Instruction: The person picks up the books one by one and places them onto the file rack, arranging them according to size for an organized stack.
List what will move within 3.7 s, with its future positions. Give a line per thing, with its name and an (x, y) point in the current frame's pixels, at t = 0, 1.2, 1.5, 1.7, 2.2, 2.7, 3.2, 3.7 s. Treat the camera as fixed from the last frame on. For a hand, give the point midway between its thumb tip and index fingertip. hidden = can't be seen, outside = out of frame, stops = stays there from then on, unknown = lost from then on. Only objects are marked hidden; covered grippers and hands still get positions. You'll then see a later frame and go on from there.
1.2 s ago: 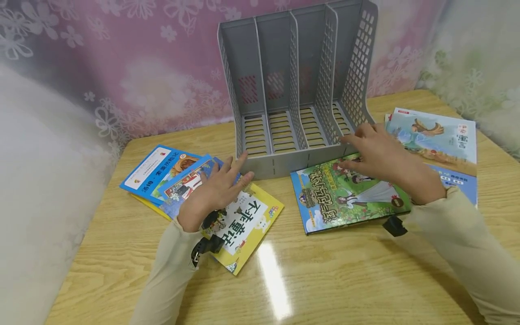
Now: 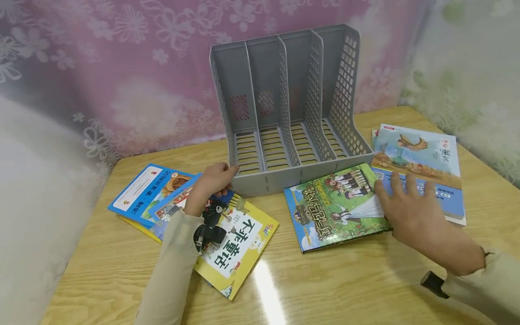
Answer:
small thick green book: (339, 207) (326, 182) (356, 146) (377, 126) (383, 110) (363, 95) (349, 103) (342, 100)
right hand: (388, 203) (348, 190) (367, 160) (376, 144) (379, 118) (359, 100) (345, 103) (337, 105)

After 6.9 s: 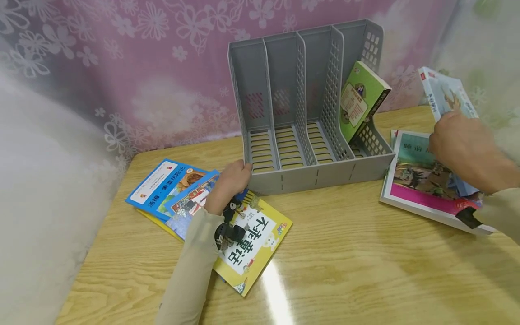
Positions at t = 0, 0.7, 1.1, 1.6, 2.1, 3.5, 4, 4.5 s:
light blue book with bird cover: (449, 107) (433, 95) (395, 86) (335, 91) (305, 94) (266, 101) (262, 110) (261, 110)
right hand: (452, 142) (443, 110) (406, 99) (346, 100) (315, 108) (273, 119) (269, 130) (273, 125)

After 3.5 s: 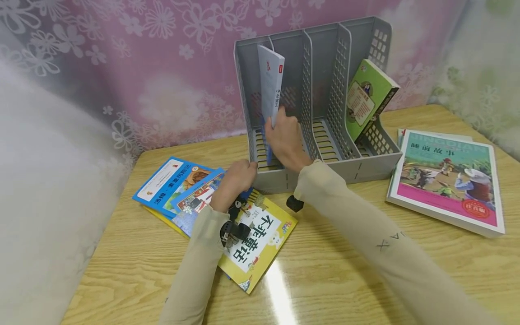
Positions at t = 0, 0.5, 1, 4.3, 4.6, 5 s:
light blue book with bird cover: (271, 99) (268, 108) (268, 108) (271, 113) stops
teal and pink storybook: (446, 180) (446, 180) (446, 180) hidden (473, 111) (461, 100)
right hand: (278, 118) (274, 128) (279, 123) unknown

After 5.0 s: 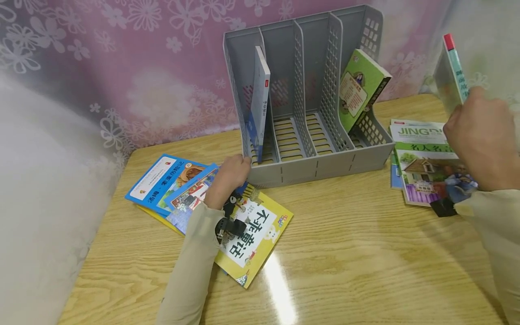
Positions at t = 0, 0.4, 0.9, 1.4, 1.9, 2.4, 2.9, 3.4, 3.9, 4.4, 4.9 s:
teal and pink storybook: (453, 88) (436, 91) (431, 79) (408, 77) (334, 81) (288, 92) (276, 93) (269, 92) (263, 91) (257, 95) (261, 107)
right hand: (474, 108) (460, 94) (454, 81) (433, 72) (361, 82) (313, 98) (293, 105) (283, 103) (279, 96) (272, 93) (268, 122)

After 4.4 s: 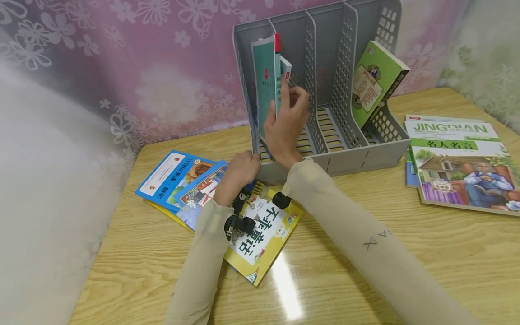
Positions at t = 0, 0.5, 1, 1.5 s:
teal and pink storybook: (267, 90) (271, 102) stops
right hand: (283, 87) (278, 118) stops

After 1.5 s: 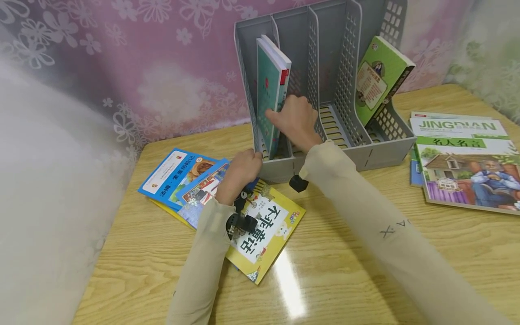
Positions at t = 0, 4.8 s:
white and green quotations book: (468, 162) (482, 88)
right hand: (282, 115) (501, 72)

